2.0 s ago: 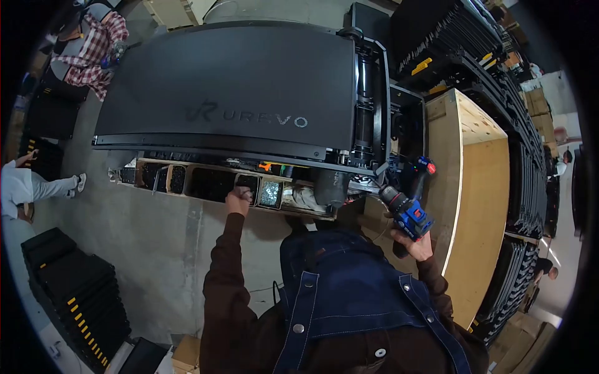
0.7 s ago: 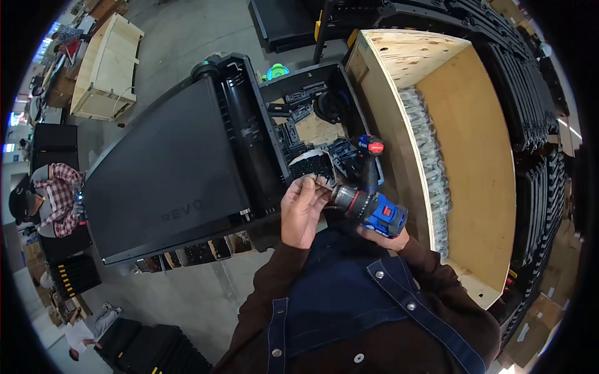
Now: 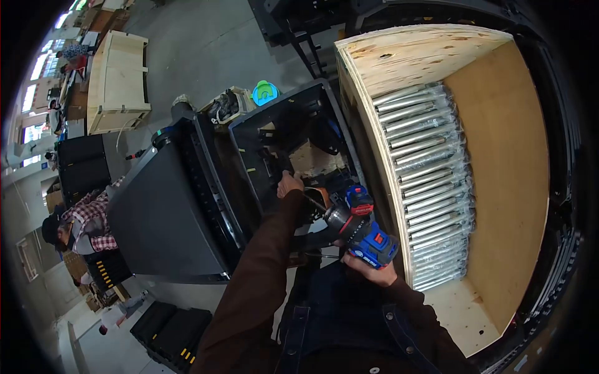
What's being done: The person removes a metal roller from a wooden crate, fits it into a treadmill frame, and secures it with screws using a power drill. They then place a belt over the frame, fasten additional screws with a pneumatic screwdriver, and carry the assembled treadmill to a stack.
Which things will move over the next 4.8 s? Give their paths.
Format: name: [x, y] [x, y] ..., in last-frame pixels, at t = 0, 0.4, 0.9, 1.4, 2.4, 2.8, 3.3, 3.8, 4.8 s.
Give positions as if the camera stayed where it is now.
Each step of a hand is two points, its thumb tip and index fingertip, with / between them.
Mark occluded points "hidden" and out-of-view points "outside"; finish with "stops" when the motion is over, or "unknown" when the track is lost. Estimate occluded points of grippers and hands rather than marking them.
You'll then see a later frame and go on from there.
blue cordless drill: [365, 238] [372, 237] [360, 241] [288, 218] [193, 156] [163, 154] [155, 161] [293, 200] hidden
small black plastic bracket: hidden [279, 169] [200, 173] [203, 162] [200, 165] [197, 163] [200, 166] hidden hidden
left hand: [297, 174]/[288, 174] [299, 173]/[290, 167] [208, 176]/[199, 170] [216, 169]/[194, 160] [210, 169]/[190, 160] [211, 170]/[189, 161] [211, 171]/[190, 162] [205, 206]/[184, 191] [194, 281]/[180, 269]
right hand: [347, 258]/[344, 238] [352, 262]/[351, 240] [343, 266]/[341, 241] [283, 249]/[274, 220] [208, 185]/[200, 170] [177, 173]/[178, 162] [174, 173]/[175, 164] [300, 224]/[308, 189] [229, 289]/[233, 281]

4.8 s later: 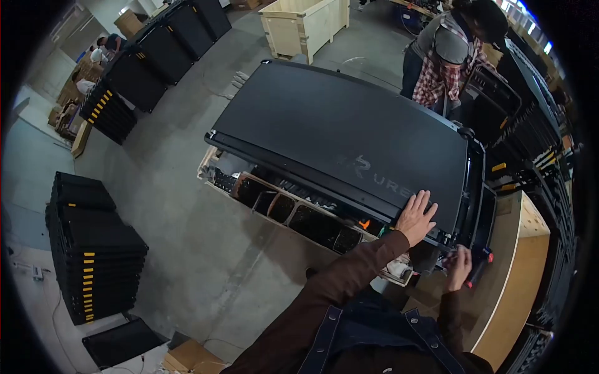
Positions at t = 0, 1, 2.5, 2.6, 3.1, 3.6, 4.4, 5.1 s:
assembled black treadmill: [354, 142] [378, 157] [132, 167] [133, 155] [121, 156] [95, 169] [84, 198] [76, 210]
left hand: [432, 223]/[433, 202] [394, 83]/[379, 86] [59, 171]/[69, 173] [77, 159]/[83, 164] [97, 176]/[101, 175] [85, 200]/[86, 198] [87, 217]/[88, 219] [89, 191]/[92, 191]
right hand: [460, 248]/[456, 246] [409, 233]/[402, 212] [186, 168]/[184, 173] [173, 158]/[171, 162] [127, 140]/[126, 145] [97, 141]/[98, 145] [76, 193]/[76, 195] [92, 185]/[96, 184]

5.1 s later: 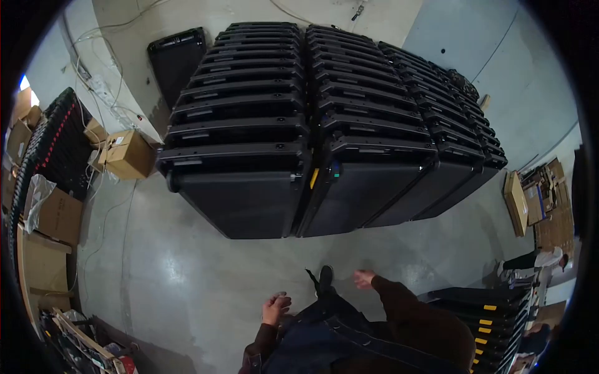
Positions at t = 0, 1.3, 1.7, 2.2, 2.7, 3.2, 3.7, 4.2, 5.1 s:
black and white sheet of adhesive pads: hidden [86, 358] [96, 360] [50, 329] hidden hidden hidden hidden hidden
left hand: [282, 296]/[284, 294] [94, 355]/[97, 354] [101, 353]/[110, 362] [56, 327]/[59, 331] [46, 321]/[48, 322] unknown
right hand: [353, 270]/[353, 275] [84, 288]/[88, 286] [80, 277]/[83, 273] [50, 314]/[55, 315] unknown

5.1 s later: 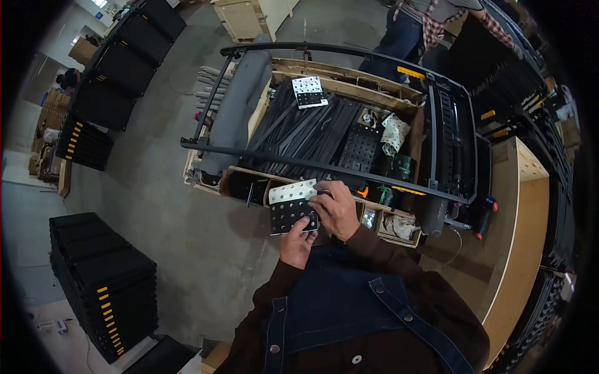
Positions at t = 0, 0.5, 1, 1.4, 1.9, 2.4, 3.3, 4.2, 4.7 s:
black and white sheet of adhesive pads: [294, 207] [228, 190] [215, 180] [188, 182] [192, 218] [200, 176] [208, 164] stops
left hand: [305, 218]/[301, 210] [249, 207]/[247, 197] [236, 195]/[235, 186] [214, 194]/[213, 189] [209, 226]/[207, 221] [210, 186]/[209, 184] [251, 290]/[254, 287] [206, 262]/[209, 262] [268, 173]/[271, 175]
right hand: [315, 203]/[318, 199] [274, 145]/[277, 147] [250, 159]/[251, 152] [207, 184]/[204, 179] [203, 137]/[207, 138] [206, 139]/[209, 127] [269, 152]/[276, 159] [280, 165]/[287, 171] [280, 166]/[277, 168]

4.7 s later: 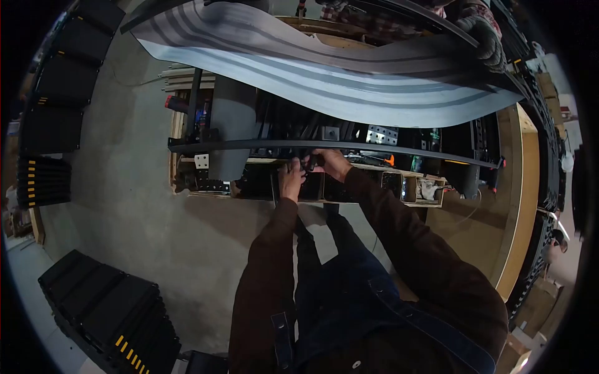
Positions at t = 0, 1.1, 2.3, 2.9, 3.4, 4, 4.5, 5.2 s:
long black foam strip: [310, 163] [385, 193] [443, 96] [450, 116] hidden hidden hidden hidden
treadmill deck with black UREVO belt: [323, 51] [323, 51] [372, 56] [380, 58] [381, 80] [390, 86] [372, 79] [367, 90]
left hand: [297, 159]/[297, 160] [295, 146]/[293, 146] outside/[349, 12] [356, 26]/[352, 32] [335, 112]/[334, 112] [331, 120]/[326, 143] [400, 126]/[411, 105] [174, 122]/[170, 121]
right hand: [312, 149]/[308, 152] [393, 218]/[386, 222] [429, 113]/[428, 100] [501, 132]/[482, 121] [487, 133]/[483, 140] [488, 163]/[489, 167] [481, 150]/[483, 135] [487, 152]/[490, 152]

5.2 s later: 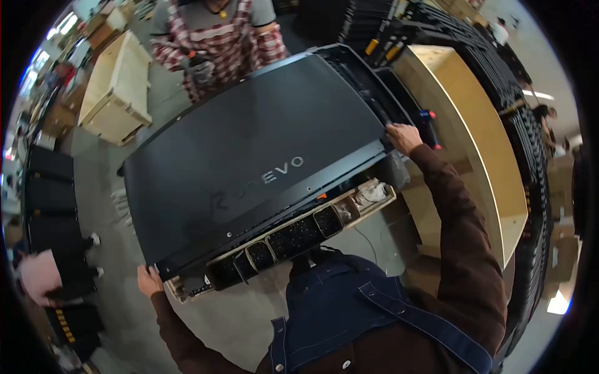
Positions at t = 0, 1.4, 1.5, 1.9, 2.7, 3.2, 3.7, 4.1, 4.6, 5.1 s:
treadmill deck with black UREVO belt: [257, 164] [246, 159] stops
orange pneumatic screwdriver: hidden [415, 187] [426, 193] [428, 228] [410, 203] [400, 197] [370, 181] [386, 174] [379, 173] [342, 169]
small dark screw: hidden hidden hidden hidden hidden hidden [300, 225] [330, 218] [328, 210] hidden
left hand: [149, 267]/[146, 266] [271, 278]/[270, 280] [248, 276]/[246, 277] [233, 265]/[219, 265] [236, 269]/[232, 269] [225, 276]/[222, 277] [291, 233]/[294, 226] [324, 224]/[326, 216] [325, 213]/[324, 208] [308, 186]/[321, 185]
right hand: [388, 136]/[391, 133] [408, 190]/[407, 186] [418, 194]/[418, 192] [433, 217]/[428, 216] [404, 206]/[406, 172] [392, 202]/[391, 169] [373, 175]/[362, 157] [386, 166]/[378, 151] [372, 166]/[371, 156] [323, 180]/[324, 153]

